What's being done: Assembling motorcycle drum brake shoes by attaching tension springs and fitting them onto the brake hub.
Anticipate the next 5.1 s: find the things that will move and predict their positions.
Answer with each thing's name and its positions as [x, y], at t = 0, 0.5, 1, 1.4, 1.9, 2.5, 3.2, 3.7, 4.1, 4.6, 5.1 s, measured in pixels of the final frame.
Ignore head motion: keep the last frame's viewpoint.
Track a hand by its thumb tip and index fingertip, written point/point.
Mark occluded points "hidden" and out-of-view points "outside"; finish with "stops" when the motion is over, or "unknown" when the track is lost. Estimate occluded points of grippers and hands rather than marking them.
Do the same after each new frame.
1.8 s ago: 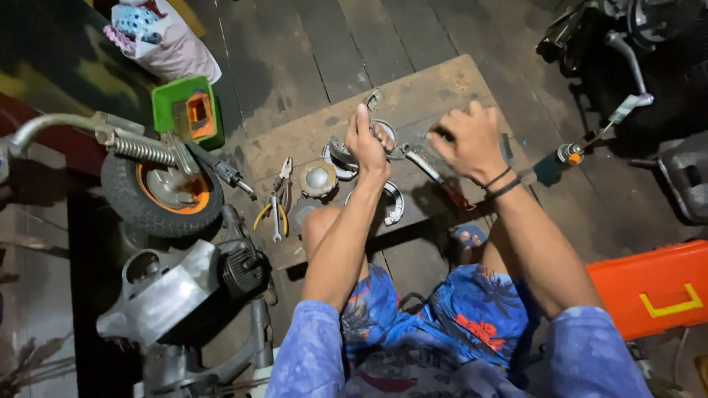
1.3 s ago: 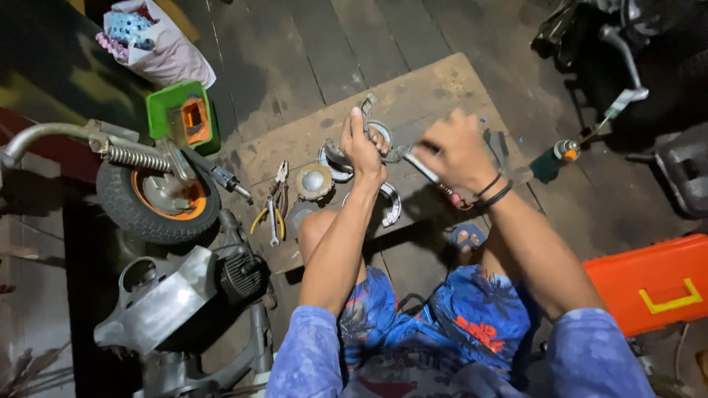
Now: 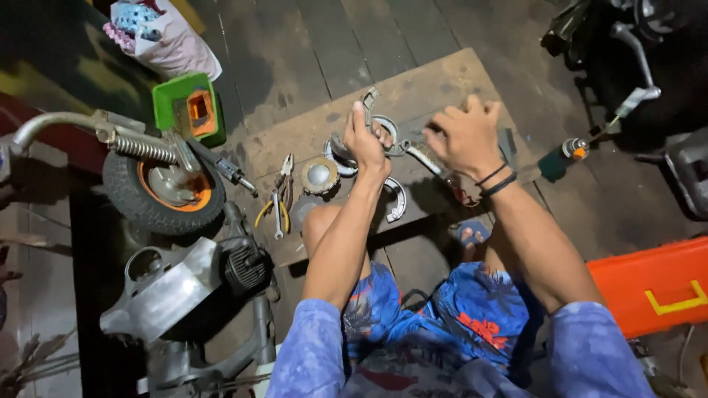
curved metal brake shoe: [368, 125] [366, 125] [372, 127] [373, 128] [376, 127] [376, 127] [373, 127] [389, 139] [403, 123] [400, 125] [395, 130]
small dark scraping tool: [434, 128] [448, 127] [448, 128] [432, 137] [444, 131] [431, 136] [438, 130] [470, 112] [459, 115] [473, 112] [484, 101]
left hand: [353, 101]/[366, 118] [350, 101]/[362, 115] [358, 104]/[369, 119] [360, 104]/[371, 119] [364, 104]/[373, 119] [363, 104]/[371, 119] [359, 102]/[369, 118] [382, 109]/[386, 122] [400, 118]/[405, 122] [393, 118]/[403, 128] [413, 129]/[400, 122]
right hand: [427, 128]/[438, 127] [432, 128]/[448, 130] [433, 130]/[447, 129] [424, 140]/[433, 137] [429, 127]/[445, 134] [421, 140]/[431, 138] [429, 130]/[445, 132] [455, 107]/[457, 118] [445, 114]/[450, 116] [456, 109]/[466, 114] [471, 99]/[474, 96]

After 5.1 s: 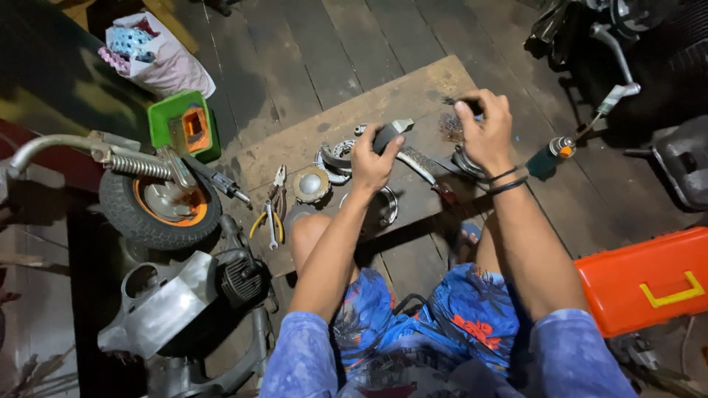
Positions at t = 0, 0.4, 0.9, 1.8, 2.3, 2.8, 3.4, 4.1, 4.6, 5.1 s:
curved metal brake shoe: [384, 137] [396, 149] [393, 147] [397, 146] [369, 135] [388, 139] [403, 136] [391, 166] [394, 174] [393, 179]
small dark scraping tool: [469, 106] [448, 120] [451, 119] [436, 133] [461, 117] [434, 141] [467, 123] [431, 141] [412, 154] [418, 150]
left hand: [402, 136]/[389, 130] [405, 147]/[399, 135] [398, 144]/[396, 134] [398, 149]/[396, 137] [372, 131]/[372, 125] [374, 115]/[376, 110] [382, 133]/[379, 120] [383, 143]/[383, 140] [385, 151]/[388, 153] [392, 155]/[391, 154]
right hand: [457, 105]/[459, 102] [428, 123]/[441, 118] [427, 127]/[449, 120] [417, 132]/[441, 136] [442, 120]/[453, 110] [423, 148]/[428, 144] [442, 138]/[447, 143] [423, 146]/[434, 148] [410, 158]/[413, 153] [414, 153]/[423, 151]

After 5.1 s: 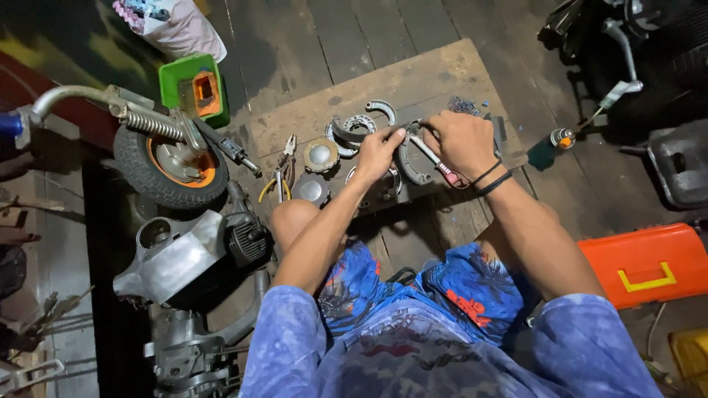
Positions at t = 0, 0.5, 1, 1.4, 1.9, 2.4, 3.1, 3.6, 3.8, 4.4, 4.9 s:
curved metal brake shoe: [400, 158] [401, 160] [396, 139] [395, 137] [397, 135] [398, 129] [390, 120] stops
small dark scraping tool: [429, 129] [430, 127] [419, 150] [415, 138] [413, 140] [417, 143] [423, 136] [412, 145] [425, 135] [419, 141] [419, 136]
left hand: [402, 134]/[401, 134] [402, 134]/[401, 134] [397, 120]/[398, 112] [396, 121]/[396, 112] [396, 123]/[397, 113] [397, 123]/[396, 111] [390, 119]/[385, 101] [388, 117]/[384, 101] [383, 112]/[379, 94] [388, 114]/[382, 98] [387, 108]/[379, 98]
right hand: [425, 131]/[433, 131] [427, 130]/[443, 133] [416, 152]/[429, 150] [414, 139]/[428, 139] [410, 141]/[423, 140] [416, 143]/[427, 143] [413, 135]/[423, 131] [413, 141]/[416, 141] [420, 134]/[426, 133] [414, 139]/[416, 138] [416, 135]/[419, 134]

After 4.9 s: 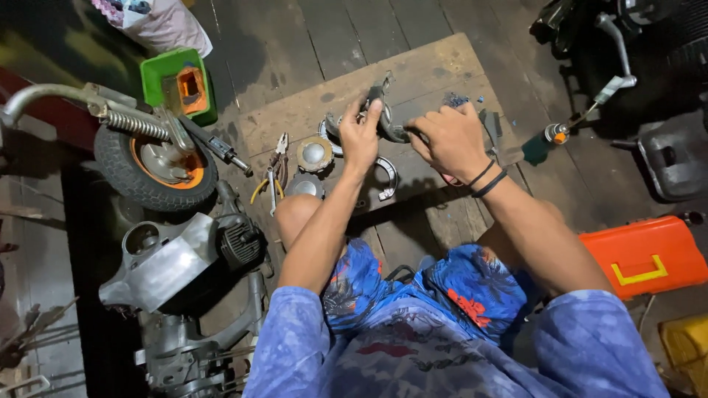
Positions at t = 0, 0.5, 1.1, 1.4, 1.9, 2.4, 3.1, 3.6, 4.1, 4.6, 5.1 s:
curved metal brake shoe: [382, 116] [369, 120] [366, 123] [371, 121] [374, 120] [377, 118] [376, 114] [377, 115] [380, 115] [380, 117] [365, 119]
small dark scraping tool: [415, 132] [435, 119] [416, 136] [409, 142] [409, 143] [422, 136] [415, 141] [410, 143] [421, 136] [417, 136] [425, 129]
left hand: [382, 102]/[374, 92] [364, 100]/[365, 95] [354, 102]/[353, 95] [360, 105]/[357, 94] [367, 109]/[365, 97] [372, 107]/[370, 94] [376, 112]/[367, 97] [378, 115]/[368, 99] [388, 118]/[373, 99] [383, 120]/[371, 100] [347, 106]/[346, 94]
right hand: [412, 130]/[415, 129] [429, 123]/[439, 124] [411, 138]/[417, 135] [403, 137]/[410, 137] [406, 134]/[414, 135] [417, 140]/[424, 135] [411, 137]/[420, 137] [407, 140]/[415, 140] [421, 129]/[434, 138] [415, 138]/[427, 140] [417, 130]/[430, 132]

